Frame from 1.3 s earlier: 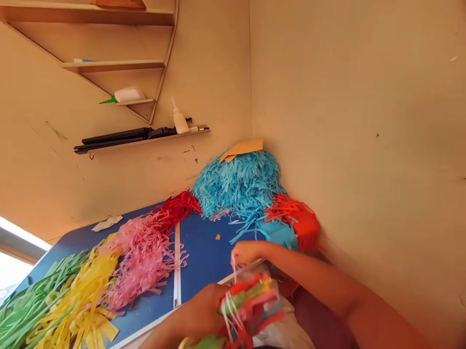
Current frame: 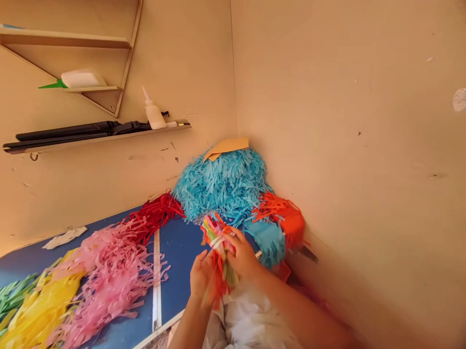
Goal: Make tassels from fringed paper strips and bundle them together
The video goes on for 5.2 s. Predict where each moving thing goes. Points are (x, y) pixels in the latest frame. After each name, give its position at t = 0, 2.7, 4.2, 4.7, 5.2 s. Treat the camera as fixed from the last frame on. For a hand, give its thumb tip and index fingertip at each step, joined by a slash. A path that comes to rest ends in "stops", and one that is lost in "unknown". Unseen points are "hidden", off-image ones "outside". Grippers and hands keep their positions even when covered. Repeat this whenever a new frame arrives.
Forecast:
multicolored tassel bundle tied with white string: (220, 250) (231, 246) stops
white printed packaging bag: hidden (198, 307) (197, 335) outside (203, 347)
left hand: (213, 254)/(224, 252) (173, 341)/(177, 319) (191, 304)/(202, 303) (185, 339)/(197, 336) unknown
right hand: (230, 252)/(222, 233) (219, 287)/(226, 287) (200, 305)/(193, 308) (199, 337)/outside outside/(211, 323)

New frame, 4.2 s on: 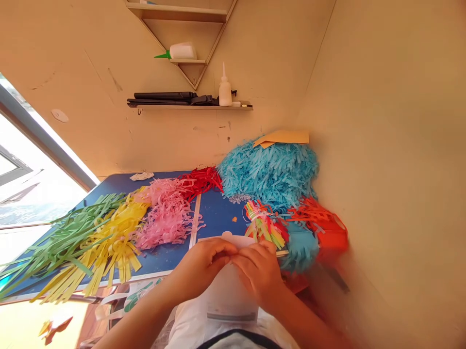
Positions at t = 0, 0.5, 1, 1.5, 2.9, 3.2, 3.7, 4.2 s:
white printed packaging bag: (232, 281) (222, 287) (225, 293) (206, 300) (197, 291) (195, 296) stops
left hand: (230, 256)/(238, 260) (223, 278)/(232, 282) unknown
right hand: (237, 261)/(231, 260) (235, 283)/(223, 283) (230, 300)/(233, 280) (225, 304)/(215, 284) (220, 256)/(228, 237) (207, 256)/(201, 252) (212, 268)/(207, 274) (206, 271)/(200, 271)

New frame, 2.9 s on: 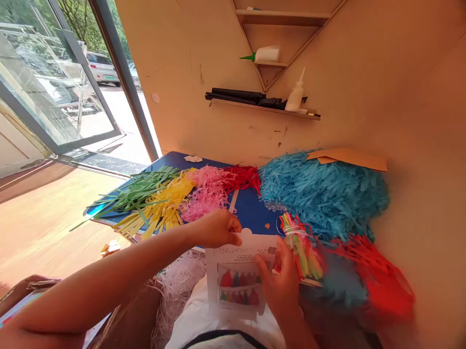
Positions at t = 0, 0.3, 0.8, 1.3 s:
left hand: (239, 241)/(233, 241) (245, 243)/(235, 243) (250, 247)/(238, 244) (243, 257)/(235, 254)
right hand: (261, 255)/(271, 240) (255, 251)/(250, 244) (260, 264)/(255, 268) (249, 264)/(244, 261)

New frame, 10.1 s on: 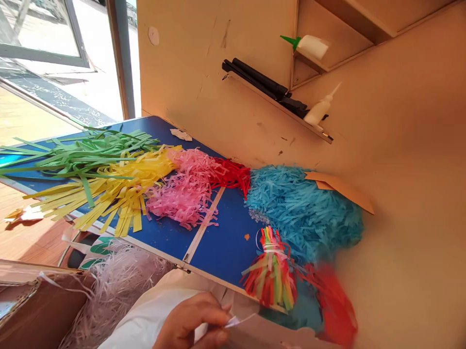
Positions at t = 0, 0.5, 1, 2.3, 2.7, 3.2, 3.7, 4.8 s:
white printed packaging bag: hidden (256, 337) (255, 299) (235, 251) (233, 253) (246, 250) (247, 240) (275, 338)

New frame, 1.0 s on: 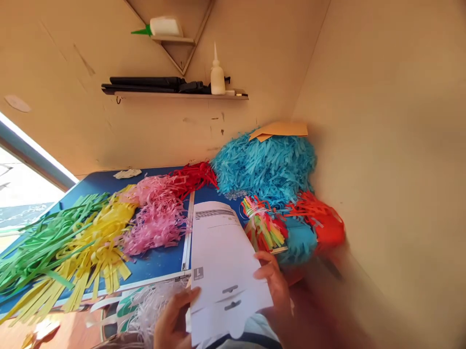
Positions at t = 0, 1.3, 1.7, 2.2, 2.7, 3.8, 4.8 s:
white printed packaging bag: (223, 264) (221, 238) (218, 240) (228, 231) (214, 225) (239, 279) (247, 266)
right hand: (261, 313)/(257, 282) (237, 277)/(252, 261) (237, 274)/(253, 258) (240, 281)/(254, 261) (231, 285)/(232, 278) (233, 310)/(233, 282) (270, 231)/(273, 235)

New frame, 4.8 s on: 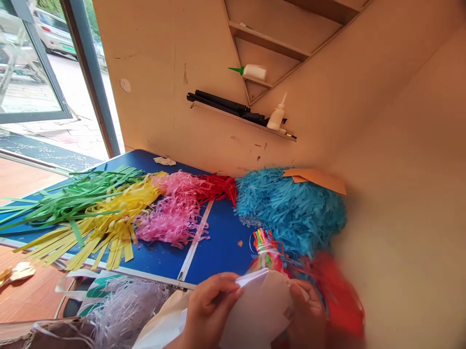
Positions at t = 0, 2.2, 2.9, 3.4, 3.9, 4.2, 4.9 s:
white printed packaging bag: (258, 310) hidden hidden outside (219, 310) outside outside
tan cardboard sheet: (318, 179) hidden (263, 299) (272, 340) outside (263, 345) outside

